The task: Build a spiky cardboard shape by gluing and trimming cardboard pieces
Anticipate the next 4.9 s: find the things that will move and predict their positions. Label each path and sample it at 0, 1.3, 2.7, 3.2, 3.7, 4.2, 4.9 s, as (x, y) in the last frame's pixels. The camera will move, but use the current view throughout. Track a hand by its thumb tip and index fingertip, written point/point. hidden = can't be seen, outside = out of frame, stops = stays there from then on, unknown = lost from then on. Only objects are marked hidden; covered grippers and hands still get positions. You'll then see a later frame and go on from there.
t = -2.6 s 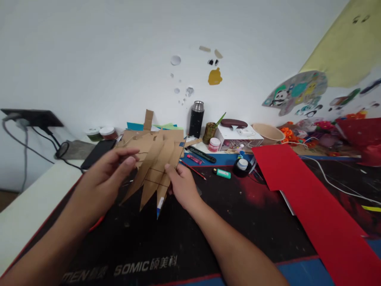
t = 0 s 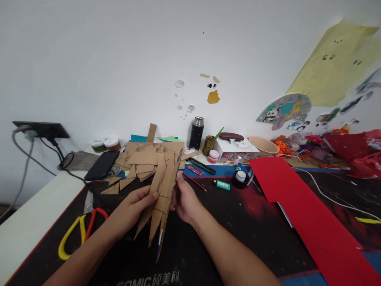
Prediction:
spiky cardboard assembly: (164, 195) (163, 201) (145, 185) (143, 187) stops
left hand: (164, 198)/(167, 198) (161, 192)/(169, 200) (148, 180)/(157, 184) (147, 181)/(159, 181) (142, 177)/(161, 180) (146, 181)/(160, 180) (146, 181)/(158, 181)
right hand: (179, 171)/(167, 189) (168, 175)/(169, 191) (160, 181)/(153, 184) (146, 195)/(149, 188) (146, 193)/(145, 187) (145, 196)/(145, 183) (142, 199)/(144, 184)

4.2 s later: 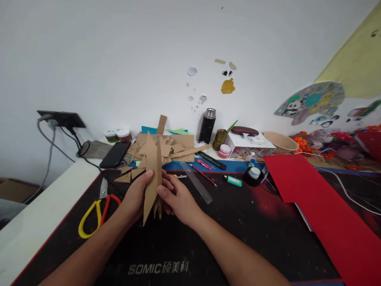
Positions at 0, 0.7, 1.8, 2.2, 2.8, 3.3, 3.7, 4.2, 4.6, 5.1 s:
spiky cardboard assembly: (153, 176) (153, 176) (153, 176) (152, 176) (148, 176) (142, 173) (143, 174) (144, 174) (147, 173) (143, 173)
left hand: (157, 171)/(170, 171) (157, 172)/(169, 172) (155, 173)/(166, 171) (156, 172)/(166, 171) (151, 170)/(163, 168) (140, 167)/(155, 167) (139, 167)/(155, 169) (142, 168)/(156, 171) (144, 168)/(162, 166) (141, 167)/(159, 168)
right hand: (157, 186)/(156, 173) (153, 189)/(155, 174) (159, 183)/(154, 176) (154, 186)/(154, 175) (149, 193)/(152, 176) (148, 193)/(151, 176) (149, 193)/(151, 177) (148, 192)/(151, 177) (151, 190)/(152, 177) (155, 185)/(153, 178)

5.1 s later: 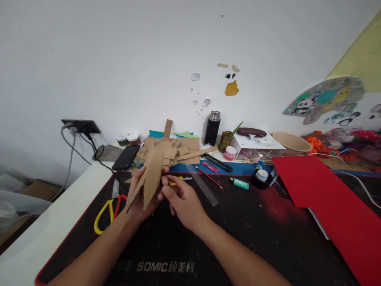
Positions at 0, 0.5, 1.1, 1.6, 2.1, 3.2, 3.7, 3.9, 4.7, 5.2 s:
spiky cardboard assembly: (151, 175) (145, 169) (126, 158) (125, 156) (122, 156) (134, 162) (143, 165) (144, 164) (142, 162) (141, 162)
left hand: (149, 169)/(165, 170) (143, 163)/(158, 163) (127, 158)/(136, 156) (127, 155)/(134, 155) (122, 154)/(133, 153) (131, 159)/(147, 155) (135, 162)/(151, 159) (135, 160)/(155, 159) (131, 157)/(153, 156) (132, 157)/(153, 160)
right hand: (161, 185)/(159, 180) (171, 176)/(168, 175) (192, 161)/(188, 167) (168, 193)/(180, 190) (176, 193)/(181, 195) (171, 183)/(168, 189) (170, 181)/(160, 191) (164, 184)/(155, 199) (162, 187)/(159, 205) (161, 186)/(161, 205)

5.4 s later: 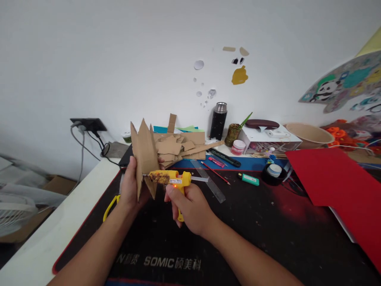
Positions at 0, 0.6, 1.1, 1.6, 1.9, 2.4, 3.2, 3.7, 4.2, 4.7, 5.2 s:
spiky cardboard assembly: (145, 157) (141, 156) (136, 155) (134, 153) (134, 154) (134, 155) (138, 156) stops
left hand: (135, 153)/(156, 153) (132, 152)/(154, 153) (128, 151)/(149, 149) (126, 152)/(146, 147) (127, 151)/(147, 150) (126, 151)/(145, 144) (130, 152)/(150, 151) stops

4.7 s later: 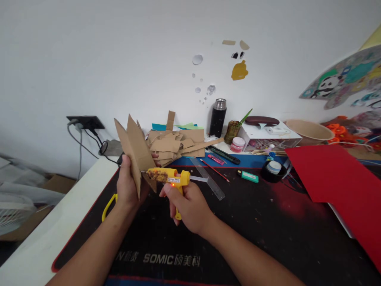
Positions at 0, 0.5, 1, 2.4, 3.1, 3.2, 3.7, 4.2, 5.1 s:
right hand: (162, 183)/(161, 198) (161, 185)/(161, 199) (161, 185)/(161, 199) (160, 188)/(165, 204) (160, 187)/(166, 204) (160, 188)/(166, 205) (160, 188)/(165, 205) (158, 189)/(165, 207) (157, 191)/(166, 208)

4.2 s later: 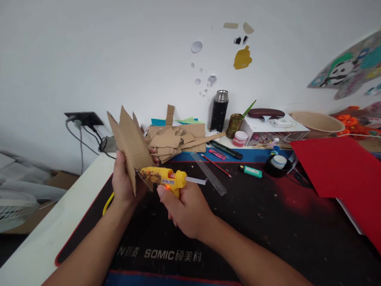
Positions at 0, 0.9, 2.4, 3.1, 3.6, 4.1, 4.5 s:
spiky cardboard assembly: (130, 148) (135, 148) (132, 147) (129, 146) (123, 147) (117, 146) (127, 150)
yellow hot glue gun: (167, 180) (165, 181) (164, 183) (165, 183) (174, 174) (181, 176) (179, 179)
left hand: (121, 146)/(147, 144) (122, 147)/(150, 144) (120, 144)/(148, 142) (116, 145)/(145, 142) (110, 147)/(135, 142) (108, 146)/(129, 140) (117, 145)/(138, 141)
right hand: (157, 186)/(164, 205) (155, 189)/(165, 206) (154, 190)/(158, 206) (154, 190)/(162, 205) (163, 179)/(162, 192) (175, 166)/(170, 184) (171, 172)/(173, 188)

